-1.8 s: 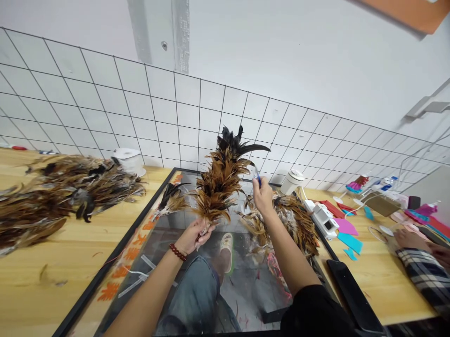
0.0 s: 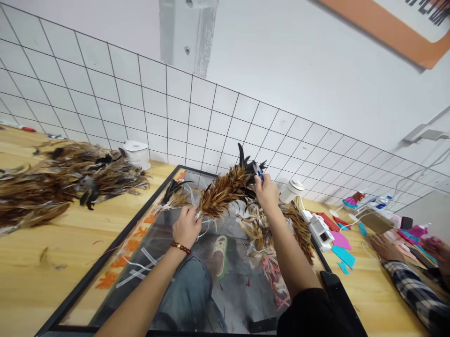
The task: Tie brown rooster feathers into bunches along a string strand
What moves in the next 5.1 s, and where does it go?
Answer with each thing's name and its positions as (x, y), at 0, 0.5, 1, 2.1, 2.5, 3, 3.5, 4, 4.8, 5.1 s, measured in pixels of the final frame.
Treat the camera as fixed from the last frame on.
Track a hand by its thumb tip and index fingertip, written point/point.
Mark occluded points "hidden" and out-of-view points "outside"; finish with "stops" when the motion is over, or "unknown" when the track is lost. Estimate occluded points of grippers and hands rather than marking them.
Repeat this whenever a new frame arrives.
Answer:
brown and black feather strand on white string: (226, 187) (228, 185) (232, 189) (241, 189) (237, 190) (231, 183) (231, 184) (237, 186) (219, 157) (223, 147)
blue thread snips: (259, 172) (226, 196) (223, 209) (230, 192) (227, 204) (227, 216) (221, 213) (226, 203) (253, 190) (219, 258)
left hand: (198, 216)/(198, 207) (198, 216)/(198, 205) (200, 217)/(200, 206) (199, 219)/(202, 206) (198, 218)/(201, 205) (198, 216)/(198, 205) (199, 216)/(199, 205) (202, 216)/(202, 207) (202, 206)/(195, 212) (187, 174)/(183, 172)
right hand: (254, 178)/(258, 181) (229, 197)/(233, 197) (223, 209)/(229, 209) (231, 198)/(236, 199) (230, 203)/(234, 202) (231, 216)/(234, 213) (227, 212)/(230, 210) (234, 202)/(238, 201) (251, 196)/(249, 196) (218, 262)/(222, 257)

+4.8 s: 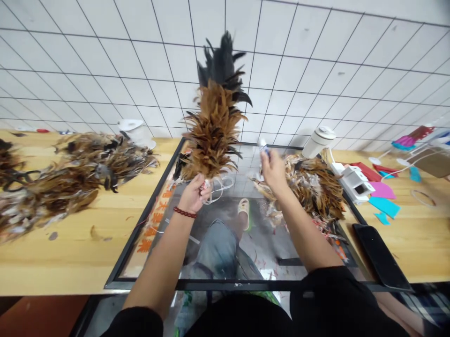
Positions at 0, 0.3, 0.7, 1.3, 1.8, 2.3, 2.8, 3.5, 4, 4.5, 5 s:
brown and black feather strand on white string: (216, 114) (219, 100) (217, 143) (221, 143) stops
blue thread snips: (265, 148) (237, 221) (254, 203) (248, 185) (260, 243) (261, 243) stops
left hand: (207, 175)/(202, 182) (183, 143)/(180, 141) (190, 141)/(191, 135) (191, 137)/(190, 127) (224, 195)/(227, 190) (209, 172)/(209, 175) (179, 162)/(176, 159) (197, 177)/(194, 171) (204, 156)/(206, 157) (194, 132)/(190, 129) (178, 188)/(178, 187)
right hand: (262, 155)/(261, 157) (235, 225)/(239, 220) (252, 208)/(254, 208) (250, 189)/(249, 187) (261, 250)/(261, 227) (265, 253)/(264, 239) stops

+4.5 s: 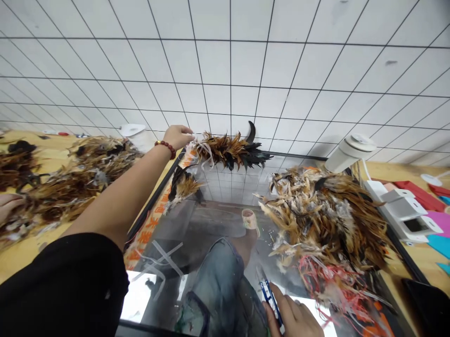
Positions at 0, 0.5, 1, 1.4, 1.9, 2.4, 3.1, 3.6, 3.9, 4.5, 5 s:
blue thread snips: (268, 295) (268, 301) (267, 302) (253, 294) (254, 304) stops
small bunch of brown feathers: hidden hidden hidden hidden (248, 222) (273, 240) (275, 247) (265, 244) (252, 222) (269, 233) (243, 220)
left hand: (196, 140)/(193, 136) (174, 203)/(174, 201) (183, 200)/(181, 198) (221, 211)/(221, 209) (251, 223)/(253, 221) (270, 248)/(271, 234) (277, 259)/(272, 246) (271, 241)/(262, 239) (254, 222)/(251, 223) (272, 241)/(271, 235) (248, 223)/(248, 219)
right hand: (268, 302)/(270, 285) (268, 307)/(271, 286) (270, 303)/(272, 283) (256, 292)/(260, 273) (285, 256)/(278, 248) (279, 243)/(278, 237) (279, 247)/(278, 237) (263, 251)/(266, 245) (274, 232)/(275, 233) (269, 246)/(272, 237) (280, 241)/(289, 234)

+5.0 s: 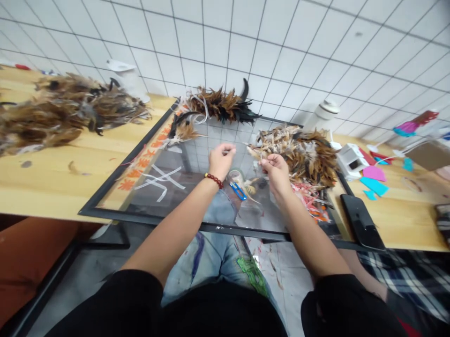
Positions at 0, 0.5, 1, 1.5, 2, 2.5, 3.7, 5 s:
small bunch of brown feathers: (233, 150) (235, 147) (237, 145) (254, 159) (246, 149) (248, 154) (250, 153) (224, 136)
left hand: (237, 152)/(237, 149) (247, 152)/(244, 156) (245, 153)/(242, 157) (258, 170)/(254, 172) (251, 161)/(248, 163) (253, 163)/(253, 165) (251, 163)/(252, 163) (234, 144)/(230, 147)
right hand: (261, 161)/(269, 158) (252, 174)/(251, 171) (248, 168)/(249, 171) (263, 155)/(263, 156) (260, 164)/(257, 151) (258, 159)/(256, 161) (257, 159)/(258, 159) (249, 146)/(248, 146)

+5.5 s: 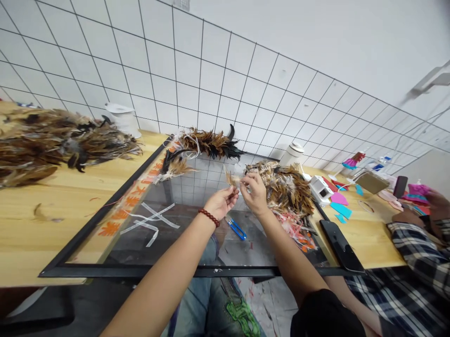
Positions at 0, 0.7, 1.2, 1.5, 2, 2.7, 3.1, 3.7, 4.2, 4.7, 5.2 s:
small bunch of brown feathers: (231, 181) (244, 182) (229, 180) (223, 177) (216, 173) (238, 182) (231, 177) (249, 193) (230, 178) (246, 190) (252, 198)
left hand: (234, 187)/(234, 188) (242, 193)/(241, 196) (235, 188)/(236, 189) (230, 184)/(231, 185) (224, 182)/(224, 182) (238, 192)/(239, 193) (234, 188)/(235, 189) (247, 200)/(243, 203) (233, 189)/(235, 190) (247, 200)/(242, 203) (252, 208)/(249, 211)
right hand: (241, 184)/(239, 182) (240, 187)/(237, 194) (233, 197)/(236, 180) (244, 180)/(243, 176) (234, 177)/(232, 177) (253, 180)/(249, 179) (260, 194)/(262, 198) (259, 196)/(255, 196) (262, 193)/(257, 192) (258, 195)/(253, 194) (257, 196)/(252, 193)

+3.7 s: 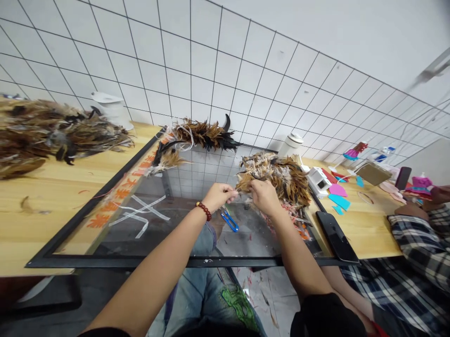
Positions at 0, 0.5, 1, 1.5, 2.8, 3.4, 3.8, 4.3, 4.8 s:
small bunch of brown feathers: (242, 185) (222, 170) (239, 182) (245, 190) (234, 174) (204, 159) (221, 167) (229, 170) (238, 176)
left hand: (240, 192)/(236, 195) (226, 181)/(228, 182) (240, 192)/(235, 195) (244, 201)/(242, 204) (237, 186)/(237, 187) (207, 170)/(209, 171) (222, 177)/(223, 178) (228, 182)/(228, 182) (234, 188)/(234, 190)
right hand: (253, 188)/(249, 188) (256, 185)/(251, 184) (252, 187)/(247, 186) (251, 188)/(245, 185) (234, 194)/(237, 190) (222, 181)/(220, 181) (227, 179)/(226, 180) (230, 180)/(230, 181) (233, 182)/(232, 182)

